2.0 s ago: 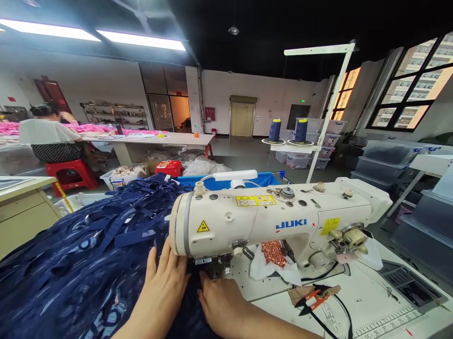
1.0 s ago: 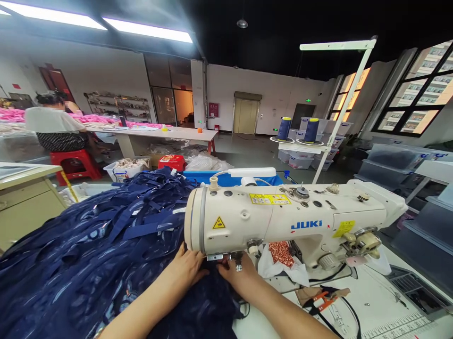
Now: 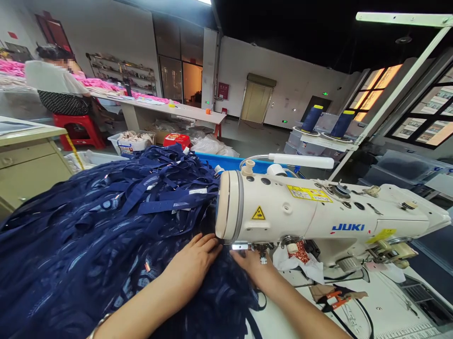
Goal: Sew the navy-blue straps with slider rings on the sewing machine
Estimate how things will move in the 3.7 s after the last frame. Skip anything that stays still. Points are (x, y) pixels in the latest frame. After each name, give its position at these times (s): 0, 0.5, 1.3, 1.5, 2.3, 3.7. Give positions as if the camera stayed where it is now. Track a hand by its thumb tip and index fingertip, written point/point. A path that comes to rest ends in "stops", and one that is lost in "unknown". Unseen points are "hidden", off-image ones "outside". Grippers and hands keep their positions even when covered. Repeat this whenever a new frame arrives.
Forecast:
navy-blue lace bra with straps: (221, 292) (220, 287) (222, 281) stops
left hand: (211, 257)/(225, 248) (206, 255)/(230, 250) (200, 252)/(227, 247) stops

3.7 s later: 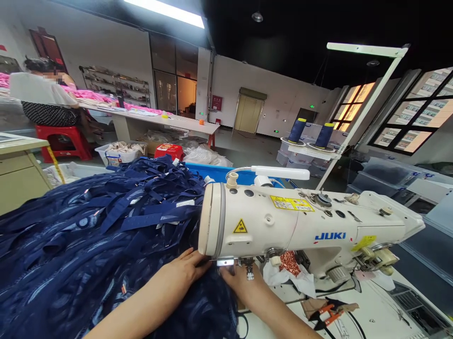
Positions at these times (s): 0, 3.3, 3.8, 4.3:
navy-blue lace bra with straps: (209, 305) (200, 311) (204, 310) (203, 305)
left hand: (189, 271)/(216, 265) (206, 272)/(202, 279) (212, 274)/(210, 276) (211, 271)/(211, 275)
right hand: (225, 269)/(222, 269) (222, 266)/(218, 277) (216, 271)/(212, 275) (217, 269)/(214, 273)

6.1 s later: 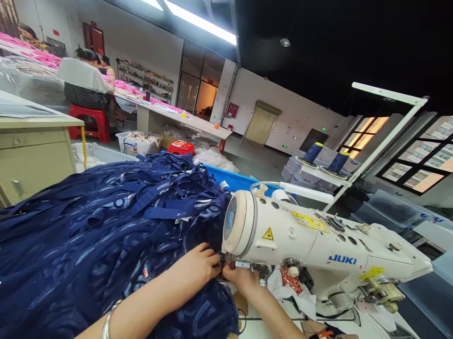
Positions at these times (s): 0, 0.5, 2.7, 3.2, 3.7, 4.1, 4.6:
navy-blue lace bra with straps: (210, 306) (213, 306) outside outside hidden hidden hidden
navy-blue lace bra with straps: hidden hidden hidden hidden (175, 297) (201, 276) (197, 293)
left hand: (215, 275)/(219, 273) (210, 267)/(224, 271) unknown

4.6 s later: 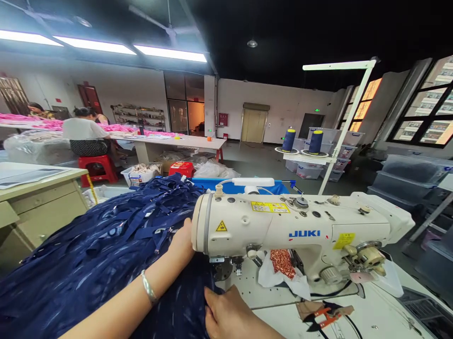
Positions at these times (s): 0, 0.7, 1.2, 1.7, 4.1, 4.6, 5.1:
navy-blue lace bra with straps: (187, 297) (200, 299) (198, 305) (198, 302) (210, 309) (210, 303) (212, 304)
right hand: (208, 314)/(204, 307) (218, 294)/(210, 277) (217, 301)/(207, 278) (218, 299)/(210, 286) (221, 272)/(219, 281) (223, 277)/(218, 277) (225, 271)/(215, 270)

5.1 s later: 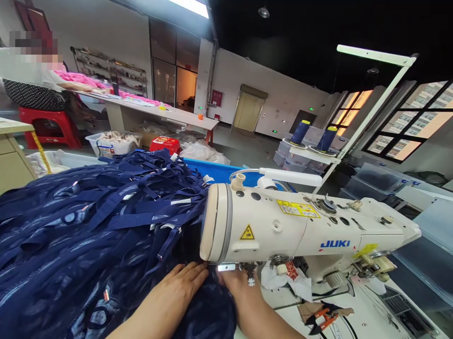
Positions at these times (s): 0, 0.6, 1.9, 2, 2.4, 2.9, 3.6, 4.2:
left hand: (191, 283)/(209, 271) (188, 285)/(211, 270) (196, 280)/(208, 271) stops
right hand: (223, 270)/(211, 269) (220, 269)/(210, 265) (227, 268)/(220, 271) (227, 268)/(220, 272) (227, 270)/(220, 271) (228, 272)/(218, 266) (227, 271)/(219, 267) (227, 271)/(220, 270)

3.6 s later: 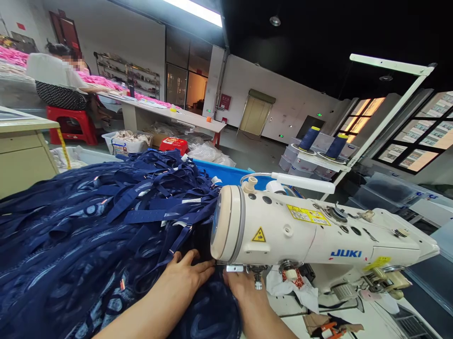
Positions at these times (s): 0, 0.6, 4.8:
navy-blue lace bra with straps: (214, 309) (214, 310) (205, 290)
left hand: (205, 278)/(215, 269) (198, 275)/(216, 269) (206, 295)/(221, 266)
right hand: (233, 272)/(225, 267) (232, 272)/(226, 271) (244, 272)/(237, 273)

